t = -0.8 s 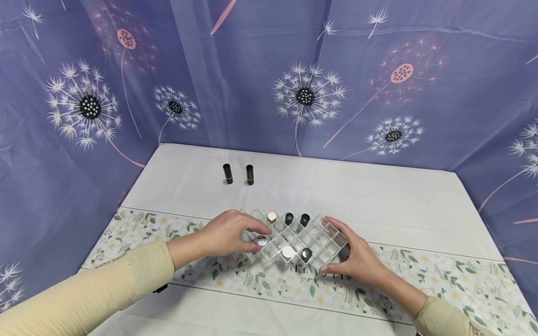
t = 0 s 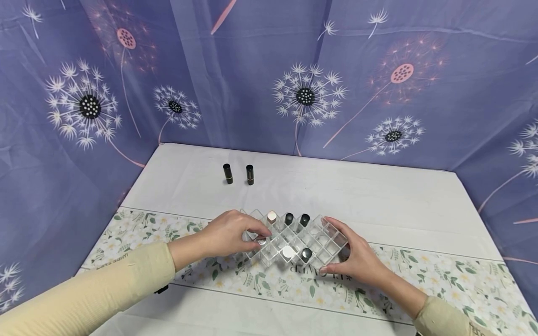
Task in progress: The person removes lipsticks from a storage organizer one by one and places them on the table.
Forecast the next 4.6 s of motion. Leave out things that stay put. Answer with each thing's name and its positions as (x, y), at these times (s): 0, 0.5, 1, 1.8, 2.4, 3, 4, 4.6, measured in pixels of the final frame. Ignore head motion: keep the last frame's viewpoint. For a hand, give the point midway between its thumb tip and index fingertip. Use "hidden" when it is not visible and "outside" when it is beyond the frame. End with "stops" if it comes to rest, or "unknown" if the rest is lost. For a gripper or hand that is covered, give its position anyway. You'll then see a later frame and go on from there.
pink lipstick with silver-blue cap: (261, 242) (261, 241) (261, 241) (261, 241) (262, 235) (262, 227) (264, 188) (267, 175)

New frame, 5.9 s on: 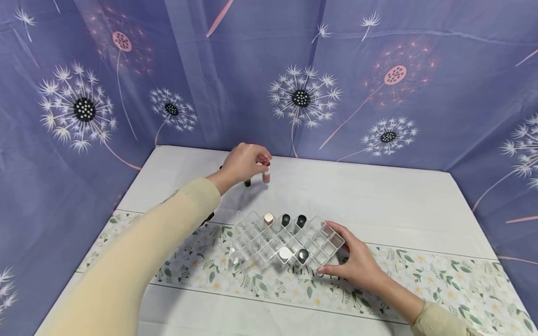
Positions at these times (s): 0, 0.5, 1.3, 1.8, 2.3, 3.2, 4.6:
left hand: (273, 165) (275, 167) (272, 172) (273, 171) (274, 168) (273, 178) (274, 213)

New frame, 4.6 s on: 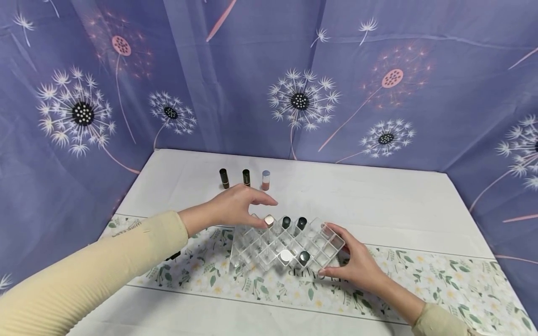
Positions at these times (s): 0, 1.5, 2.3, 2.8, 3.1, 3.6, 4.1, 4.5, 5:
rose-gold lipstick: (269, 222) (269, 222) (269, 214) (275, 198) (278, 189) (282, 179) (287, 177) stops
left hand: (275, 216) (275, 222) (276, 207) (281, 190) (285, 180) (290, 170) (294, 168) stops

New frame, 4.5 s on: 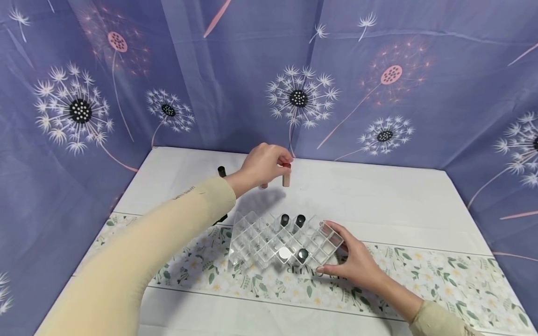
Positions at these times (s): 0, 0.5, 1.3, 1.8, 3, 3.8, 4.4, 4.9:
left hand: (294, 166) (297, 166) (294, 170) (294, 171) (293, 166) (274, 176) (253, 194) (242, 209)

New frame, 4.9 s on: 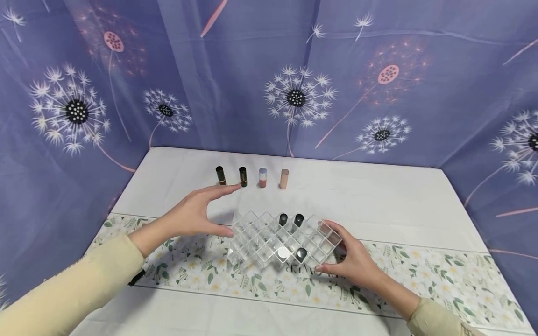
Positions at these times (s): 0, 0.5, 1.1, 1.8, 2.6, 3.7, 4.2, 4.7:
left hand: (240, 209) (234, 221) (236, 227) (237, 234) stops
right hand: (322, 244) (322, 244) (321, 244) (322, 243) (322, 243) (327, 222) (316, 209) (305, 205)

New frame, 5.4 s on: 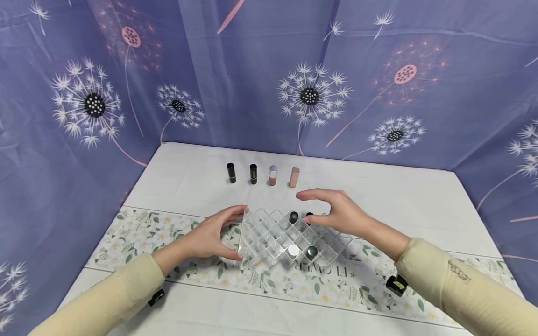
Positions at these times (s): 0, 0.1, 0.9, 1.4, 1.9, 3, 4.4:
black lipstick: (293, 217) (293, 217) (293, 217) (293, 217) (293, 214) (309, 193) (318, 179)
right hand: (304, 208) (302, 209) (295, 215) (294, 216) (297, 210) (314, 185) (322, 170)

